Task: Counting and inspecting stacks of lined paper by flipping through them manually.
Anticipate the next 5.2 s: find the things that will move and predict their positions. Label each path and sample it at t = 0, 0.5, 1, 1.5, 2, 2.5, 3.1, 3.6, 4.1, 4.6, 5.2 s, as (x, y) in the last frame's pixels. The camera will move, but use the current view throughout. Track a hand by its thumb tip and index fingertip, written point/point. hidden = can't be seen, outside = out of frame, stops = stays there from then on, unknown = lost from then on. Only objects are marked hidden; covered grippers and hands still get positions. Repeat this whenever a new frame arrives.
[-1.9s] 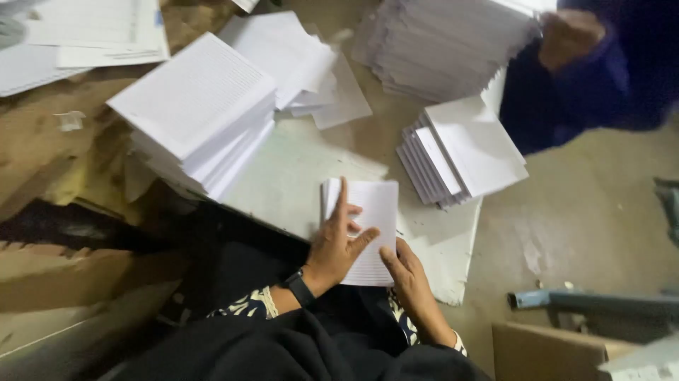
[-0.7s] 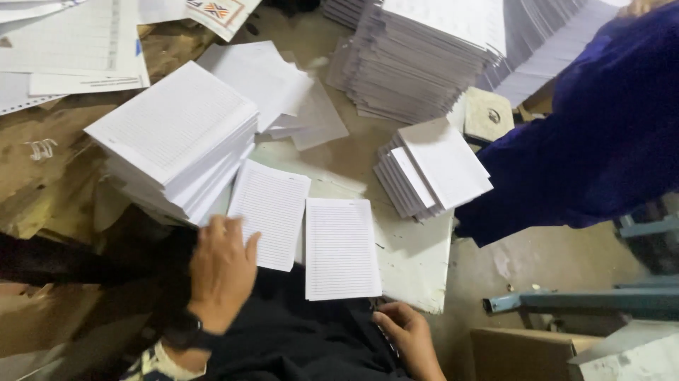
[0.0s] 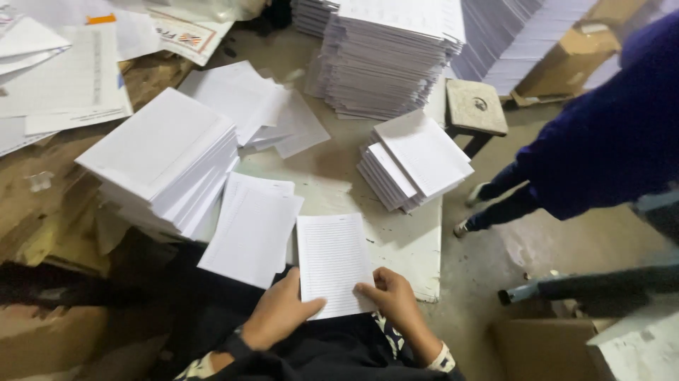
stack of lined paper: (335, 265) (337, 255) (368, 267) (374, 269) (373, 264) (351, 251) (347, 250) (343, 261) (371, 234) (369, 234) (347, 243)
single lined sheet: (253, 237) (253, 237) (300, 219) (300, 220) (277, 205) (255, 220) hidden hidden hidden hidden hidden
left hand: (324, 301)/(308, 283) (328, 252)/(307, 268) (282, 236)/(252, 217) (279, 237)/(254, 212) (258, 227)/(246, 216) (267, 245)/(259, 219) (322, 268)/(319, 239) (324, 252)/(313, 249) (357, 233)/(343, 218) (345, 240)/(339, 231) (332, 252)/(310, 215)
right hand: (357, 285)/(377, 292) (356, 279)/(368, 284) (393, 290)/(387, 279) (398, 292)/(392, 282) (398, 292)/(392, 281) (376, 271)/(372, 272) (370, 280)/(377, 266) (361, 294)/(364, 268) (370, 246)/(386, 223) (364, 251)/(378, 234) (365, 267)/(376, 264)

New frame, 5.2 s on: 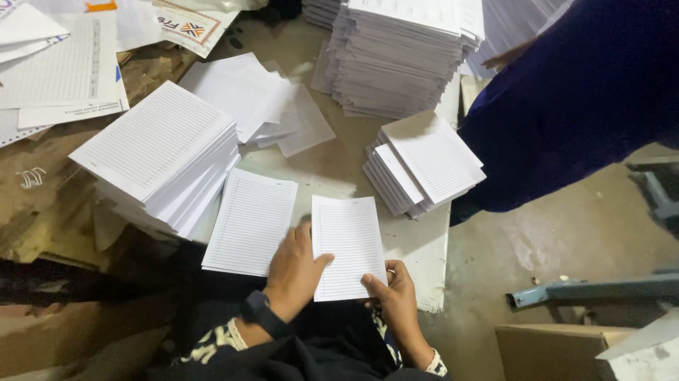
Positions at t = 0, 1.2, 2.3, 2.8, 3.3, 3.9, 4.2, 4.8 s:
left hand: (332, 257)/(310, 218) (349, 240)/(352, 244) (347, 240)/(350, 241) (347, 234)/(347, 234) (344, 231)/(347, 234) (365, 248)/(341, 237) (368, 252)/(338, 239) (364, 253)/(336, 240)
right hand: (366, 274)/(377, 270) (381, 295)/(383, 302) (364, 290)/(380, 302) (364, 295)/(379, 307) (364, 295)/(381, 306) (368, 310)/(372, 311) (378, 303)/(374, 310) (374, 302)/(373, 309)

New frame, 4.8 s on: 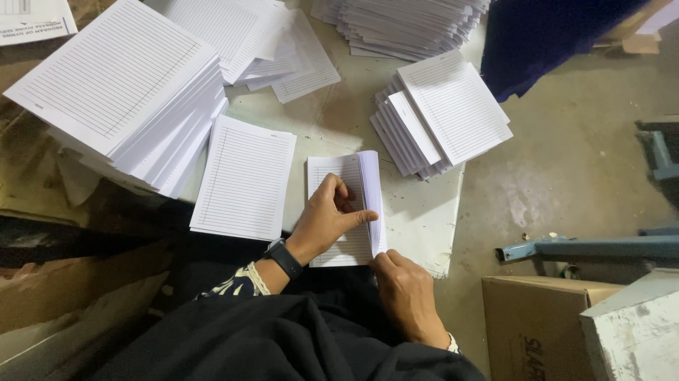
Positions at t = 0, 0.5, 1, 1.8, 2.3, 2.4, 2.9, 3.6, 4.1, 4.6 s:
left hand: (375, 216)/(343, 201) (373, 214)/(343, 201) (372, 216)/(343, 194) (373, 210)/(349, 201) (369, 209)/(349, 199) (367, 208)/(345, 193) (373, 207)/(352, 198) (370, 206)/(351, 197) (358, 206)/(341, 168) (370, 207)/(352, 198)

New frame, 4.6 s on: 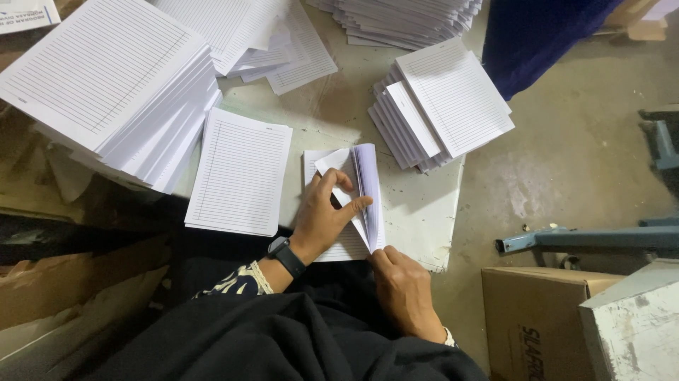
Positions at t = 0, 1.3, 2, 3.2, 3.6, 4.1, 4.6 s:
bundle of lined paper: (241, 173) (241, 173) (241, 173) (339, 194) (342, 207) (339, 205) (366, 207)
stack of lined paper: (343, 204) (344, 204) (346, 204) (347, 218) stops
left hand: (369, 200)/(350, 191) (371, 199)/(352, 190) (356, 194)/(332, 155) (333, 231)/(351, 211) (308, 184)/(313, 159) (302, 200)/(293, 180) (329, 204)/(313, 185)
right hand: (385, 258)/(378, 268) (386, 258)/(379, 267) (372, 261)/(389, 257) (383, 221)/(365, 230) (364, 239)/(370, 213) (376, 219)/(371, 205) (399, 217)/(407, 204)

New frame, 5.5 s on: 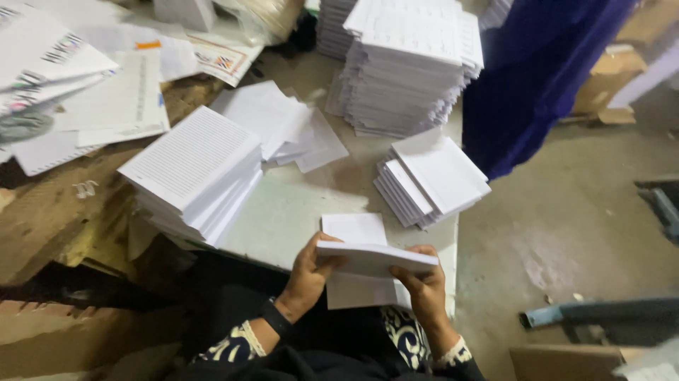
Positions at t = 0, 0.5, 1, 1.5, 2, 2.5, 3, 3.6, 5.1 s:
bundle of lined paper: (377, 259) (373, 260) (371, 263) (374, 246) (442, 169) stops
stack of lined paper: (358, 270) (358, 270) (358, 270) (358, 270) (358, 270) (358, 270) (358, 270) (358, 270) (336, 255)
left hand: (345, 256)/(339, 246) (340, 260)/(336, 249) (334, 261)/(334, 253) (344, 247)/(340, 238) (425, 184)/(409, 180) (421, 188)/(396, 177) (411, 180)/(381, 172) (321, 299)/(321, 304) (356, 251)/(358, 252)
right hand: (394, 269)/(412, 257) (400, 268)/(404, 258) (407, 269)/(411, 265) (413, 270)/(418, 261) (485, 167)/(491, 159) (471, 167)/(481, 158) (478, 169)/(488, 163) (400, 315)/(394, 316) (367, 286)/(371, 293)

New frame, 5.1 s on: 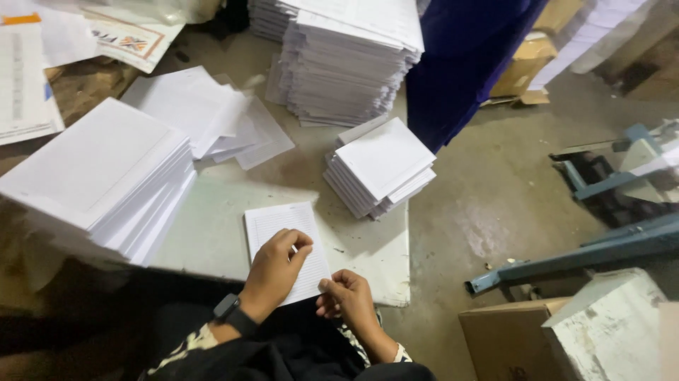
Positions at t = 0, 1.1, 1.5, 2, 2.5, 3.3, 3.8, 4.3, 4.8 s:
right hand: (322, 281)/(327, 288) (330, 289)/(331, 283) (326, 286)/(330, 284) (323, 288)/(329, 280) (325, 295)/(330, 277) (328, 275)/(337, 295) (325, 286)/(341, 301) (331, 319)/(340, 302) (384, 256)/(333, 278)

